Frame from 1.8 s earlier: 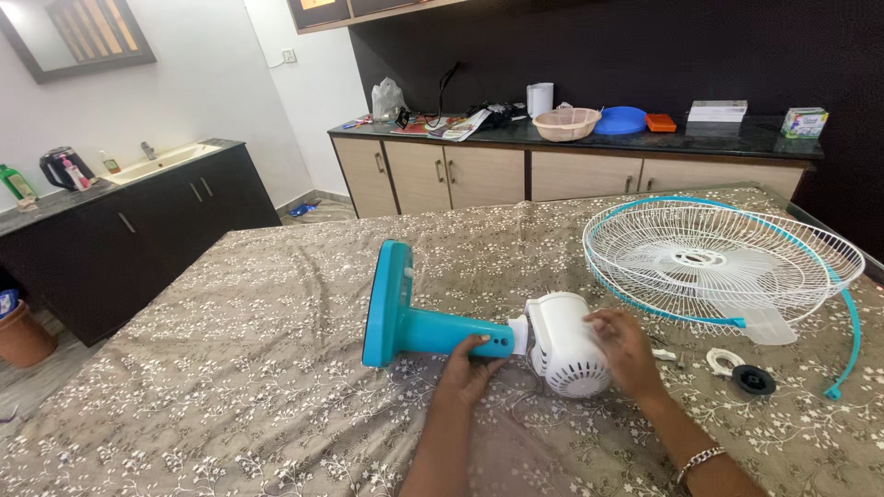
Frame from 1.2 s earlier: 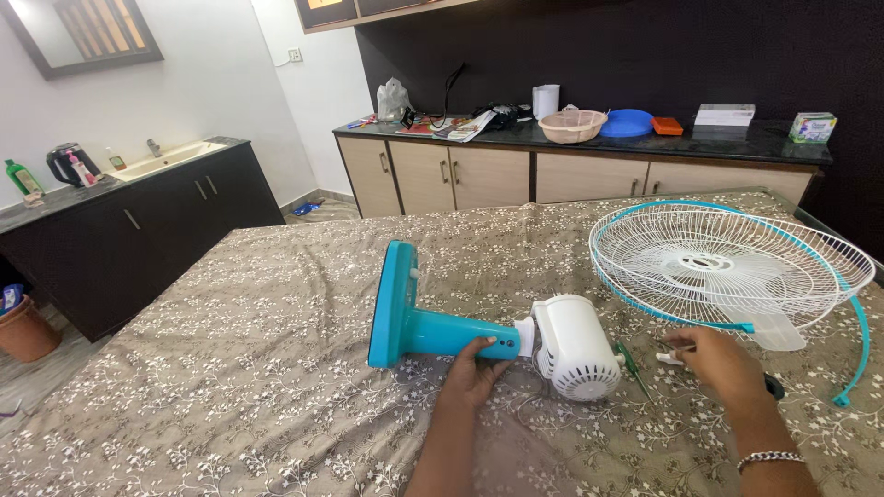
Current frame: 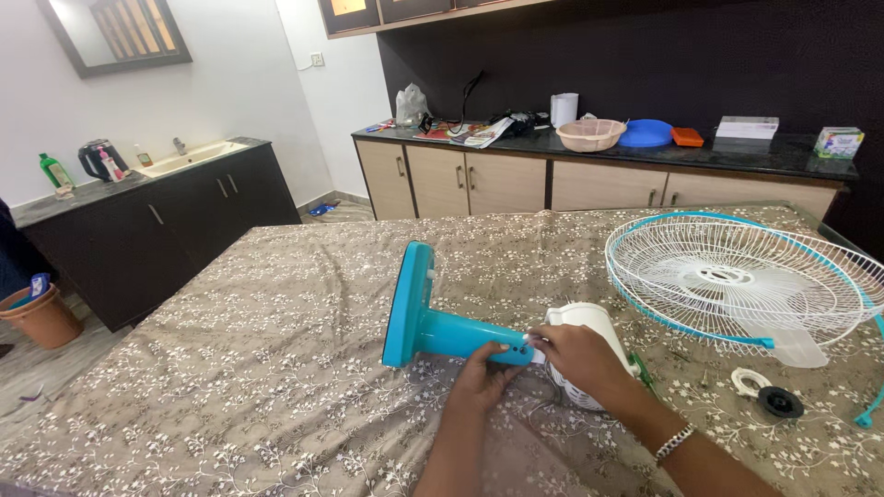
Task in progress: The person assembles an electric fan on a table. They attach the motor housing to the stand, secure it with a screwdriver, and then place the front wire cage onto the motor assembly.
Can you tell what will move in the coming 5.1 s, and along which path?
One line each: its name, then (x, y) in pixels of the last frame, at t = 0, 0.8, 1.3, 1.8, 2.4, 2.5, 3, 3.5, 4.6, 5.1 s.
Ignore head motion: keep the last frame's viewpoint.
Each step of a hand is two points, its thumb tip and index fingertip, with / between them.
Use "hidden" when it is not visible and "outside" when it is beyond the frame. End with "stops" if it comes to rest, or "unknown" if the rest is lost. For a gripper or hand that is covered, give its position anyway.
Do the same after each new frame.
small white wing knob: (532, 338) (518, 350) (519, 352) (517, 348) (517, 348) (517, 348) (516, 348) hidden (519, 349) (520, 349)
left hand: (501, 347)/(507, 341) (500, 348)/(507, 344) (501, 344)/(507, 341) (490, 332)/(504, 337) (488, 331)/(503, 336) (494, 332)/(505, 337) (498, 334)/(506, 335) (493, 331)/(504, 334) (501, 336)/(507, 336) (501, 336)/(505, 336)
right hand: (531, 345)/(533, 337) (525, 359)/(526, 344) (526, 371)/(509, 342) (523, 378)/(530, 361) (527, 370)/(512, 348) (527, 373)/(512, 347) (524, 377)/(541, 363) (526, 364)/(509, 345) (519, 358)/(526, 344) (521, 367)/(510, 352)

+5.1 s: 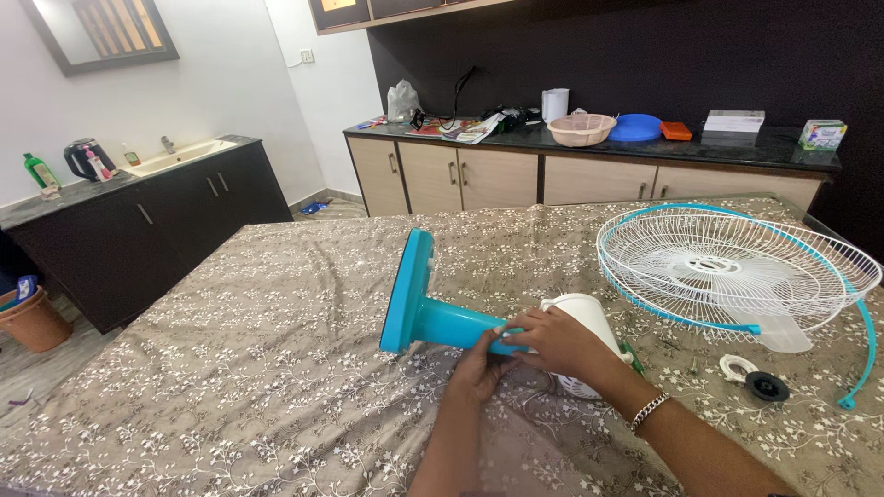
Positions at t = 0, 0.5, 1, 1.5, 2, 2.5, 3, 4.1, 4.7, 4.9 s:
right hand: (516, 359)/(505, 344) (523, 352)/(509, 336) (518, 353)/(518, 331) (517, 350)/(505, 332) (516, 349)/(526, 337) (526, 362)/(520, 353) (531, 350)/(509, 345) (518, 353)/(516, 338) (515, 335)/(521, 317) (555, 328)/(560, 322)

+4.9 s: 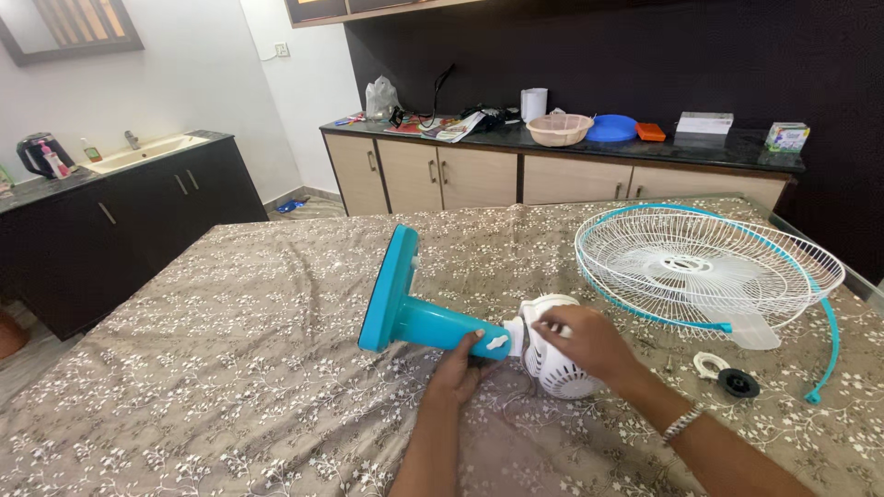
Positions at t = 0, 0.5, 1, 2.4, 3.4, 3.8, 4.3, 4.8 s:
thin metal bolt: hidden hidden hidden (646, 349) (539, 335) (525, 341) stops
left hand: (479, 333)/(483, 330) (480, 333)/(482, 331) (481, 335)/(484, 331) (477, 339)/(483, 336) (523, 356)/(523, 343) (520, 342)/(520, 333) (521, 345)/(519, 336) (520, 354)/(518, 344)
right hand: (535, 331)/(540, 325) (650, 343)/(660, 350) (628, 395)/(642, 383) (652, 357)/(651, 353) (560, 340)/(550, 331) (532, 345)/(529, 336) (534, 342)/(532, 331) (535, 350)/(529, 337)

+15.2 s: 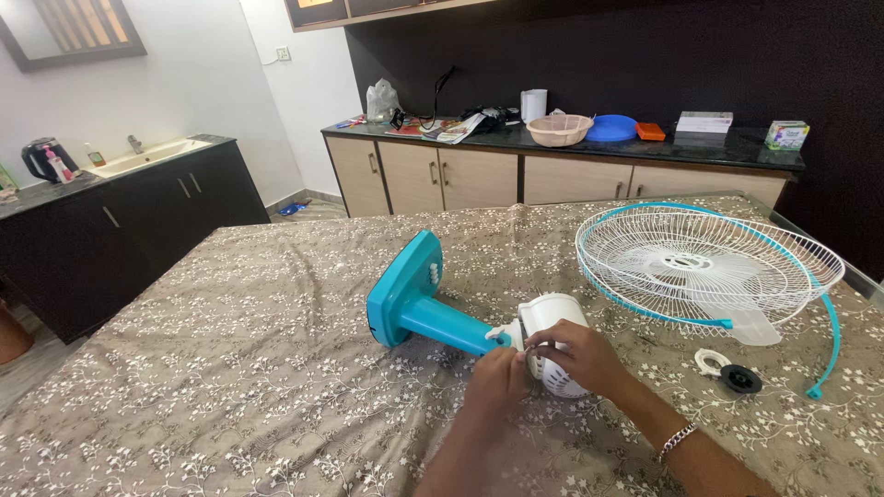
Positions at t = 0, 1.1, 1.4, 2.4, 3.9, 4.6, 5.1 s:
thin metal bolt: (530, 349) (531, 349) (531, 347) (531, 347) (568, 367) (559, 328) hidden
left hand: (523, 351)/(518, 362) (524, 361)/(516, 360) (521, 352)/(516, 363) (527, 358)/(518, 356) (568, 377)/(555, 366) (457, 333)/(469, 339) (476, 328)/(472, 329)
right hand: (538, 352)/(532, 343) (538, 351)/(533, 340) (539, 351)/(534, 341) (539, 350)/(536, 338) (578, 359)/(570, 370) (576, 321)/(566, 326) (535, 315)/(528, 321)

